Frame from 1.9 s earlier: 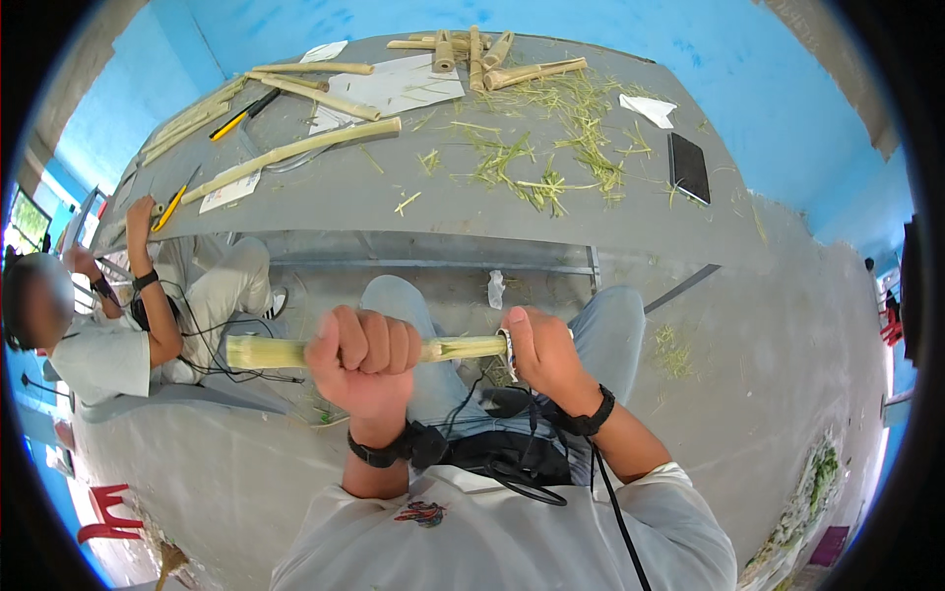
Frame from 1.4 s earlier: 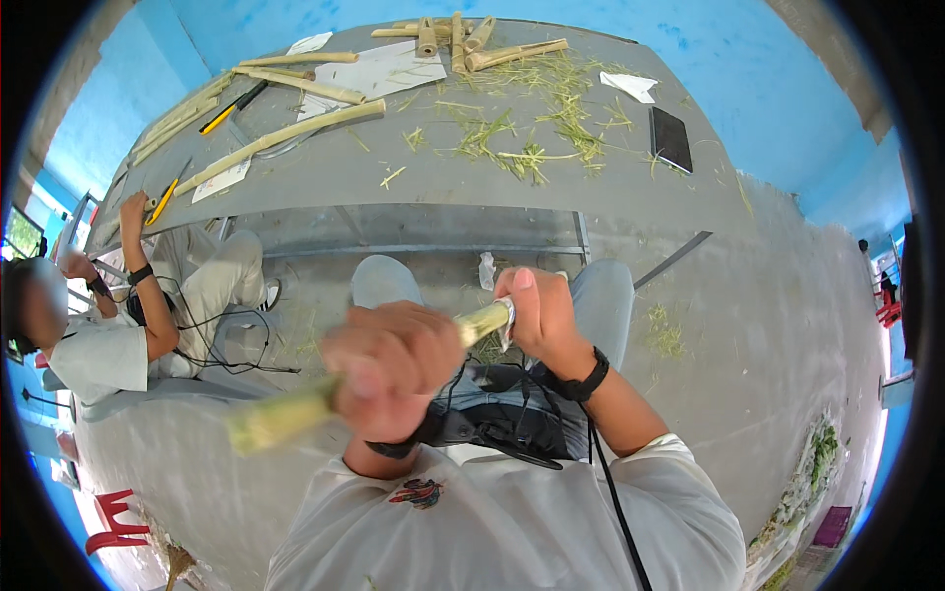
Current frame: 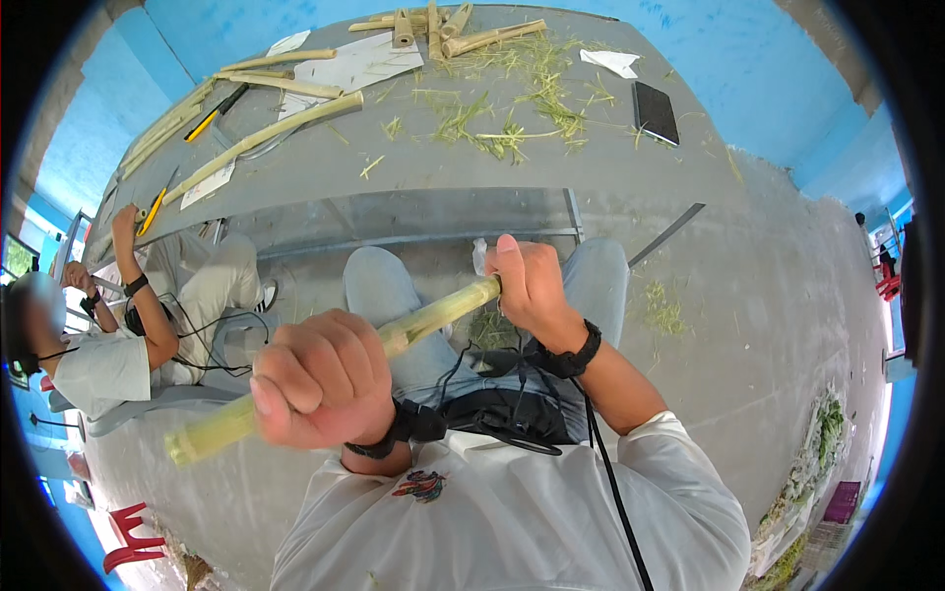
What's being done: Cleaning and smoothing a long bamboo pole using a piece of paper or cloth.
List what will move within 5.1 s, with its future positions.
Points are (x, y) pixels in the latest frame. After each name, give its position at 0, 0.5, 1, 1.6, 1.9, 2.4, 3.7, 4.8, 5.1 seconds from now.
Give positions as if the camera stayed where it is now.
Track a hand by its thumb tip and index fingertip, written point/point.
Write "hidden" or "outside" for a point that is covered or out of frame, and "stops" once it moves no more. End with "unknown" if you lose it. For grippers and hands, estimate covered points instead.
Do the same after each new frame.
long pale green bamboo pole: (391, 340) (401, 349) (401, 352) (400, 353) (382, 349) (379, 347) (404, 340) (374, 309) (353, 318)
folded white printed sandpaper: hidden hidden hidden (487, 299) hidden hidden hidden (500, 314) (519, 292)
left hand: (254, 385)/(309, 403) (396, 323)/(407, 354) (397, 348)/(408, 372) (394, 344)/(402, 370) (356, 343)/(379, 366) (376, 328)/(394, 353) (428, 317)/(430, 347) (266, 287)/(318, 331) (233, 290)/(275, 330)
right hand: (506, 240)/(502, 277) (463, 274)/(471, 308) (471, 275)/(466, 299) (481, 260)/(483, 289) (470, 265)/(468, 294) (465, 271)/(468, 294) (467, 270)/(466, 295) (498, 262)/(491, 297) (532, 243)/(511, 284)

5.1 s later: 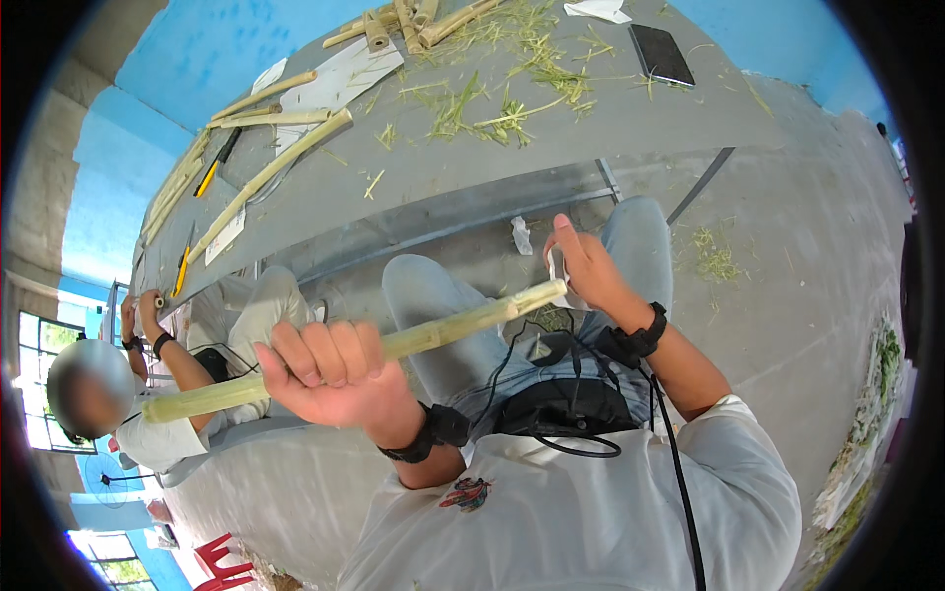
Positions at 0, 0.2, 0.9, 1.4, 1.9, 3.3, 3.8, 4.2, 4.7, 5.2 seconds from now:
long pale green bamboo pole: (381, 350) (385, 343) (381, 325) (379, 321) (377, 315) (355, 315) (356, 316) (365, 322) (349, 317) (371, 296)
folded white printed sandpaper: (557, 276) (559, 271) (497, 330) (486, 316) (485, 316) (507, 319) (506, 321) (527, 325) (501, 319) (499, 331)
left hand: (256, 351)/(306, 379) (266, 330)/(313, 360) (305, 297)/(355, 323) (269, 307)/(307, 335) (276, 292)/(311, 324) (272, 294)/(330, 311) (265, 299)/(319, 314) (270, 300)/(329, 315) (271, 298)/(334, 310) (322, 279)/(379, 300)
right hand: (560, 223)/(548, 267) (569, 206)/(548, 245) (487, 279)/(465, 297) (481, 323)/(483, 302) (476, 305)/(478, 303) (501, 329)/(488, 309) (499, 336)/(487, 315) (516, 337)/(509, 331) (493, 335)/(483, 310) (482, 342)/(475, 318)

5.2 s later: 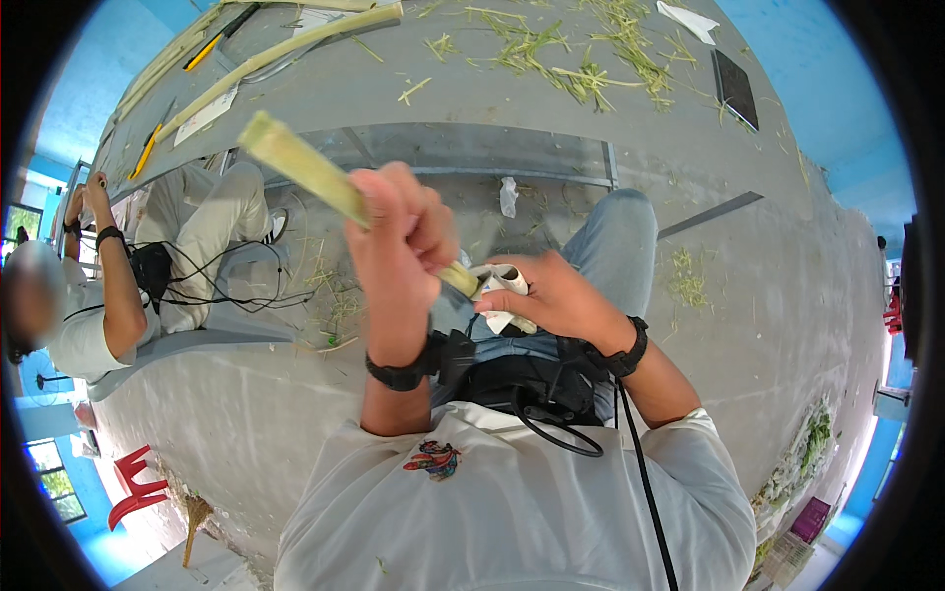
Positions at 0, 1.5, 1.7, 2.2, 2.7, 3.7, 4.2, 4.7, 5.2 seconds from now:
long pale green bamboo pole: (387, 219) (353, 256) (350, 263) (337, 235) (339, 269) (359, 254) (365, 253) (364, 236) (350, 206)
folded white printed sandpaper: (502, 295) (494, 286) (516, 274) (502, 273) (508, 273) (501, 282) (499, 274) (492, 274) (490, 281)
left hand: (332, 181)/(391, 227) (229, 262)/(328, 264) (185, 274)/(286, 271) (333, 188)/(378, 241) (334, 215)/(372, 277) (418, 212)/(419, 267) (448, 217)/(437, 271) (433, 205)/(430, 258) (404, 193)/(402, 249)
right hand: (483, 303)/(477, 273) (484, 295)/(469, 265) (493, 295)/(475, 262) (479, 295)/(469, 257) (477, 294)/(462, 258) (481, 307)/(471, 273) (481, 300)/(468, 263) (473, 295)/(464, 256) (468, 298)/(468, 268)

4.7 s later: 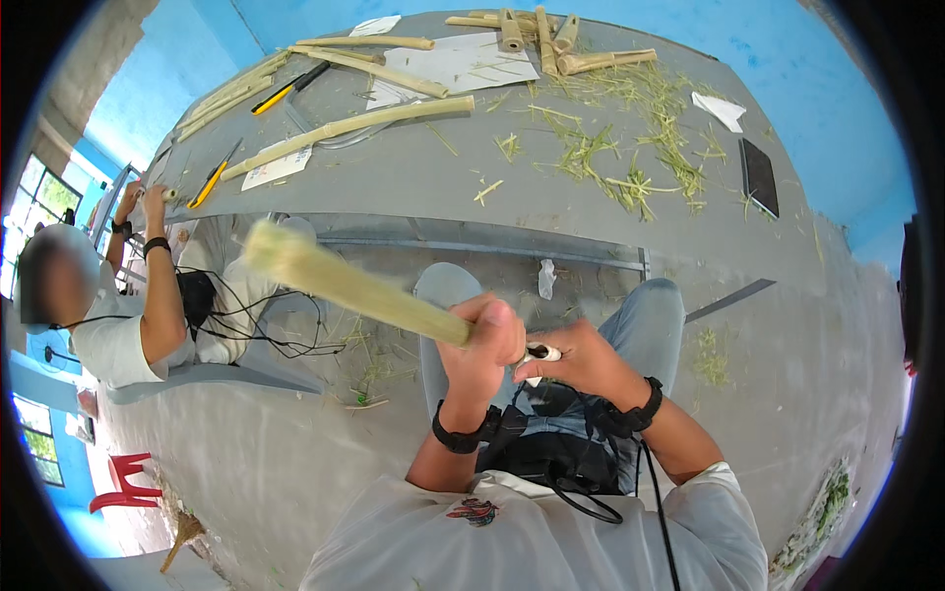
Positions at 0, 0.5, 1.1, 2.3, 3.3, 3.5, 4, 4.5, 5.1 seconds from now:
long pale green bamboo pole: (436, 322) (425, 294) (409, 294) (440, 299) (449, 298) (445, 297) (443, 303) (473, 266) (566, 233)
folded white printed sandpaper: (537, 359) (536, 366) (529, 360) (525, 357) (546, 366) (548, 366) (545, 361) (565, 368) (589, 375)
left hand: (501, 302)/(491, 346) (476, 289)/(467, 336) (459, 276)/(449, 326) (488, 282)/(474, 331) (500, 283)/(480, 333) (498, 282)/(480, 333) (514, 287)/(488, 336) (518, 256)/(530, 280) (572, 321)/(584, 302)
right hand: (520, 377)/(513, 341) (516, 380)/(516, 352) (507, 379)/(524, 362) (505, 381)/(521, 364) (523, 383)/(533, 364) (527, 384)/(532, 366) (526, 382)/(531, 356) (544, 380)/(546, 358) (578, 372)/(565, 366)

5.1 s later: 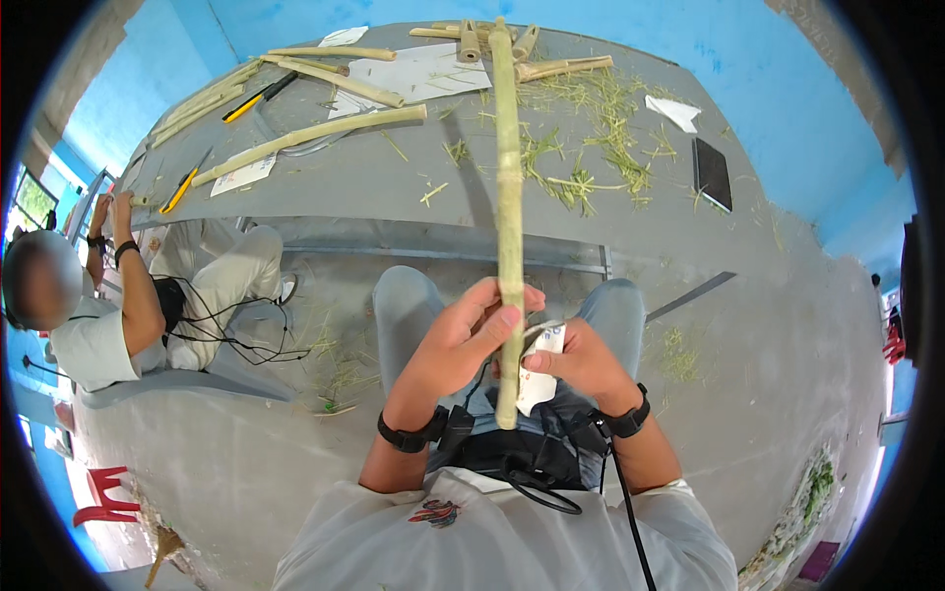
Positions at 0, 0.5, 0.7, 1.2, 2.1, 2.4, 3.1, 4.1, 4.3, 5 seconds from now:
long pale green bamboo pole: (509, 229) (545, 220) (570, 230) (608, 264) (598, 279) (585, 285) (568, 284) (583, 281) (543, 265) (578, 301)
folded white printed sandpaper: (539, 366) (577, 307) (589, 282) (563, 311) (686, 254) (652, 259) (648, 254) (601, 288) (639, 270) (556, 294)
left hand: (516, 311)/(529, 295) (504, 309)/(510, 293) (512, 315)/(528, 312) (522, 340)/(517, 357) (513, 354)/(496, 343) (511, 356)/(488, 345) (498, 350)/(475, 333) (489, 349)/(487, 370) (473, 349)/(469, 359) (506, 358)/(492, 326)
right hand: (527, 363)/(515, 358) (622, 265)/(578, 275) (637, 249)/(584, 252) (565, 301)/(550, 284) (664, 252)/(633, 223) (641, 255)/(611, 229) (638, 246)/(618, 221) (632, 283)/(582, 248) (670, 268)/(626, 243) (580, 297)/(545, 289)

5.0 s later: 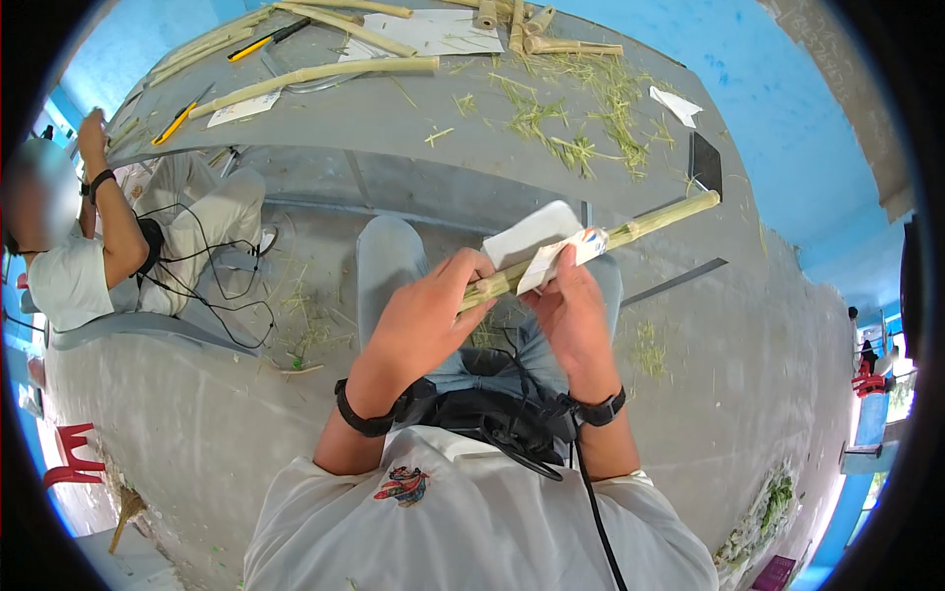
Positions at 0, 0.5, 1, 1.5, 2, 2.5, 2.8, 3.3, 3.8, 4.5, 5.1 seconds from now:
long pale green bamboo pole: (569, 256) (586, 264) (612, 276) (610, 248) (605, 222) (598, 221) (599, 232) (584, 225) (579, 223) (585, 221) (588, 226)
folded white printed sandpaper: (546, 248) (626, 234) (644, 255) (591, 247) (584, 250) (582, 248) (581, 261) (592, 259) (601, 245) (604, 246) (568, 261)
left hand: (491, 307)/(480, 272) (490, 313)/(476, 301) (516, 313)/(511, 329) (521, 289)/(513, 290) (516, 281)/(517, 296) (504, 279)/(501, 287) (501, 285)/(501, 293) (489, 277)/(483, 276) (490, 281)/(477, 268) (473, 275)/(467, 253) (479, 296)/(472, 301)
right hand: (570, 252)/(535, 244) (659, 244)/(639, 216) (662, 248)/(649, 219) (610, 241)/(597, 221) (596, 248)/(591, 221) (595, 231)/(569, 207) (619, 221)/(578, 209) (599, 223)/(571, 213) (605, 213)/(583, 199) (611, 211)/(587, 197) (590, 225)/(570, 208)

